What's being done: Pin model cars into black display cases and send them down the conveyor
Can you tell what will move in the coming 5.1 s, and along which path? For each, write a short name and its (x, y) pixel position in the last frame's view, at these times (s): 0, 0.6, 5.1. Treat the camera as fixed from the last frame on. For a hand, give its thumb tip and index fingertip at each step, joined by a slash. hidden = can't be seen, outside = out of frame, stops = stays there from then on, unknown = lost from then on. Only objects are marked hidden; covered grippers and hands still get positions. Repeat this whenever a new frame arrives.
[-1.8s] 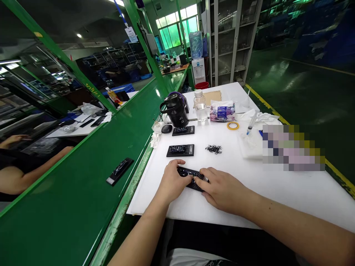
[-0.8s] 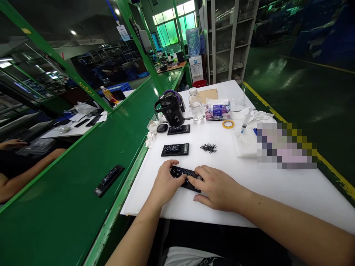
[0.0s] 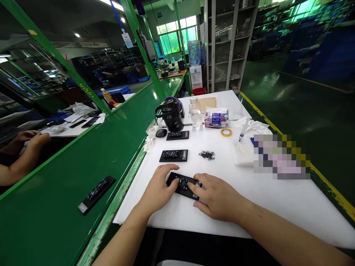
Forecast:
right hand: (197, 204)/(189, 186) (196, 202)/(186, 187) (240, 129)/(243, 128)

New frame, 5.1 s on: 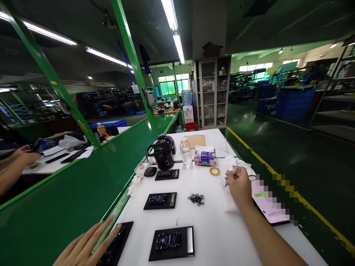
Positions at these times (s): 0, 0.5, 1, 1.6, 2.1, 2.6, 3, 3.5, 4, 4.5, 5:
model car on black display base: (172, 243) (172, 243) (172, 243) (172, 243) (172, 243) (176, 241) (175, 242) (192, 201) (205, 206) stops
model car on black display base: hidden (109, 248) (119, 231) (144, 222) (153, 205) (150, 205) stops
glue syringe with blue tip: (230, 176) (222, 182) (229, 178) (231, 179) (225, 180) (231, 179) (225, 184) (244, 167) (238, 185) stops
right hand: (227, 171)/(230, 169) (219, 180)/(222, 178) (225, 173)/(230, 173) (227, 171)/(232, 171) (221, 177)/(225, 177) (227, 170)/(230, 172) (220, 177)/(225, 179) (246, 160)/(244, 156) (247, 169)/(235, 197) (240, 172)/(234, 200) (237, 172)/(235, 200)

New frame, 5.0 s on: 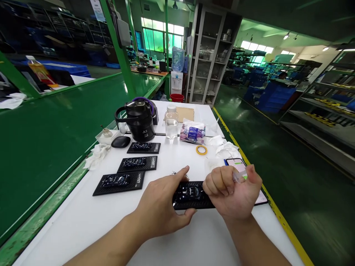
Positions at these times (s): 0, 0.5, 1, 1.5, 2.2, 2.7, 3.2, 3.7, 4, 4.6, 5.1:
model car on black display base: (192, 195) (194, 195) (198, 207) (200, 241) (186, 232) (159, 223) stops
glue syringe with blue tip: (237, 177) (235, 176) (236, 153) (209, 156) (217, 157) stops
tiny black pin part: hidden hidden hidden hidden hidden (150, 182) (155, 183) (158, 181) (157, 182) (158, 184) (160, 182)
left hand: (189, 208)/(190, 169) (189, 207)/(190, 169) (189, 217)/(196, 181) (178, 251)/(197, 205) (151, 196)/(154, 203) (148, 182)/(153, 179) (150, 181)/(155, 182) (154, 182)/(156, 182) (156, 182)/(153, 187) (158, 183)/(153, 191) (150, 183)/(154, 183)
right hand: (250, 162)/(235, 193) (248, 158)/(233, 189) (242, 143)/(235, 150) (207, 145)/(205, 150) (192, 241)/(181, 211) (161, 177)/(159, 182) (160, 186)/(155, 190) (162, 183)/(157, 190) (162, 184)/(155, 190) (160, 187)/(158, 193) (162, 182)/(160, 187)

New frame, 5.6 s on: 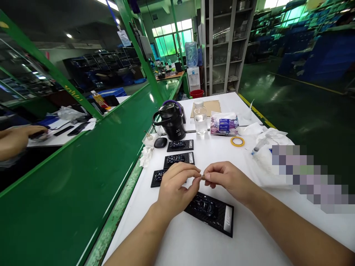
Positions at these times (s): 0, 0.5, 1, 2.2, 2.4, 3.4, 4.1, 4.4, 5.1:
model car on black display base: (164, 177) (164, 177) (167, 179) (164, 185) (160, 191) (155, 224) (149, 220) stops
left hand: (199, 177)/(201, 180) (151, 157)/(154, 164) (148, 182)/(150, 188) (151, 184)/(154, 188) (148, 189)/(151, 196) (144, 226)/(149, 226) (146, 217)/(142, 201) (145, 219)/(142, 202) (147, 216)/(144, 195)
right hand: (204, 177)/(204, 183) (189, 186)/(183, 174) (186, 190)/(180, 173) (177, 198)/(173, 179) (177, 202)/(171, 193) (163, 243)/(150, 224) (161, 243)/(150, 223) (162, 242)/(150, 223) (164, 241)/(150, 221)

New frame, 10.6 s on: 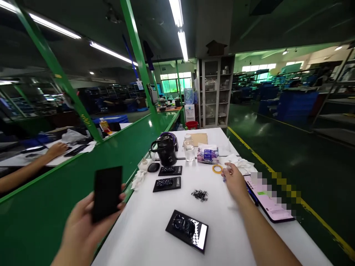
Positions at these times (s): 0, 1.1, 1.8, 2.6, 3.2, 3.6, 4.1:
model car on black display base: (108, 194) (190, 194) (188, 194) (189, 194) (161, 192) (150, 206) (155, 203)
glue syringe with blue tip: (228, 171) (213, 166) (208, 170) (207, 171) (231, 169) stops
left hand: (109, 188)/(121, 178) (188, 203)/(184, 175) (189, 202)/(184, 175) (190, 202)/(185, 176) (162, 195)/(159, 175) (148, 211)/(152, 194) (167, 214)/(175, 189)
right hand: (224, 168)/(224, 164) (221, 157)/(215, 178) (212, 160)/(210, 181) (207, 162)/(206, 183) (229, 155)/(229, 163) (214, 180)/(214, 175) (206, 190)/(206, 193)

